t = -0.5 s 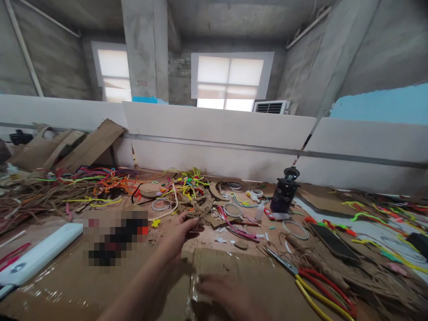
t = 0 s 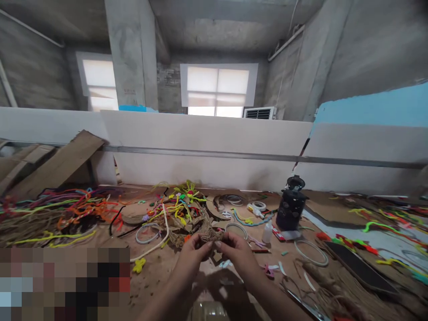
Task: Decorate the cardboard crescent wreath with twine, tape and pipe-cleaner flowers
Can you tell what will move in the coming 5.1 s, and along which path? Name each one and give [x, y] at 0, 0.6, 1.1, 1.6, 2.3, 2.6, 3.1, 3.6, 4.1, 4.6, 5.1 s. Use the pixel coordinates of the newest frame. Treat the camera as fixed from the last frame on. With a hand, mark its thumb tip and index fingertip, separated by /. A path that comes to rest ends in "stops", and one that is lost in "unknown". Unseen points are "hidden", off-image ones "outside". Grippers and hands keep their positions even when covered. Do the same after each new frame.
twine-wrapped star: [208, 233] [205, 245] [207, 247] [208, 249] [208, 251] [208, 250] [207, 252] [209, 249] [209, 250] [212, 252] [207, 264]
left hand: [217, 241]/[212, 243] [210, 249]/[207, 247] [211, 254]/[205, 250] [210, 249]/[208, 249] [211, 253]/[207, 250] [212, 251]/[208, 250] [211, 256]/[207, 255] [213, 252]/[207, 257] [212, 253]/[207, 259] [213, 254]/[207, 260] [176, 257]/[191, 237]
right hand: [213, 243]/[216, 245] [209, 252]/[209, 253] [209, 256]/[211, 259] [210, 254]/[210, 256] [211, 257]/[211, 259] [210, 256]/[211, 260] [209, 258]/[211, 262] [211, 256]/[212, 261] [211, 256]/[212, 263] [210, 259]/[212, 261] [213, 271]/[214, 270]

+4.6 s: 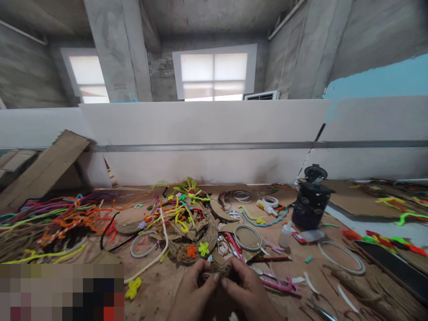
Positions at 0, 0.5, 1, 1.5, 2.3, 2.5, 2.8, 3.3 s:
twine-wrapped star: [220, 267] [216, 285] [211, 294] [210, 294] [217, 276] [224, 262] [243, 239] [238, 242]
cardboard crescent wreath with twine and flowers: [198, 245] [198, 244] [199, 245] [195, 231] [174, 210] [173, 208] [171, 206] [169, 202]
left hand: [222, 272]/[216, 277] [177, 274]/[194, 245] [177, 262]/[193, 242] [185, 241]/[190, 230] [152, 228]/[154, 220] [153, 228]/[155, 220] [149, 229]/[153, 218] [136, 236]/[137, 219]
right hand: [219, 279]/[221, 280] [224, 296]/[225, 292] [221, 307]/[216, 302] [221, 306]/[217, 301] [225, 287]/[219, 279] [230, 269]/[224, 263] [244, 244]/[239, 240] [242, 247]/[242, 249]

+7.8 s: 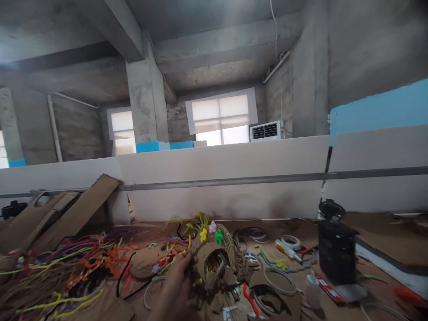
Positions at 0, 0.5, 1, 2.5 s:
cardboard crescent wreath with twine and flowers: [214, 245] [288, 320] [236, 294] outside
left hand: [194, 254]/[191, 255] outside [218, 305]/[220, 302] outside

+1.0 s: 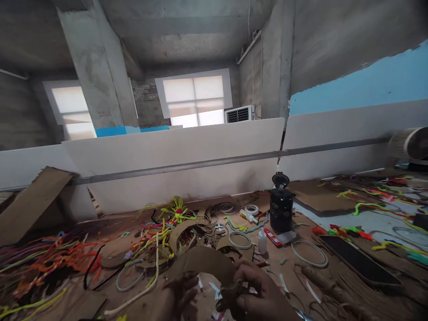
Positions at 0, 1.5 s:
cardboard crescent wreath with twine and flowers: [202, 261] outside
left hand: [186, 274]/[188, 271] outside

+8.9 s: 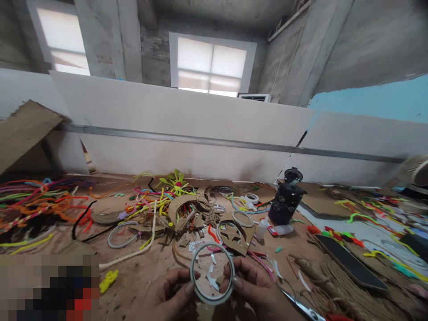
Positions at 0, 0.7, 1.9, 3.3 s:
thin white tape roll: [212, 274] [212, 280] [207, 271] [211, 246]
left hand: [198, 281]/[202, 279] [196, 278]/[197, 270] [203, 292]/[204, 244] [198, 270]/[200, 257]
right hand: [233, 283]/[226, 276] [229, 299]/[221, 279] [213, 278]/[201, 239] [212, 262]/[206, 258]

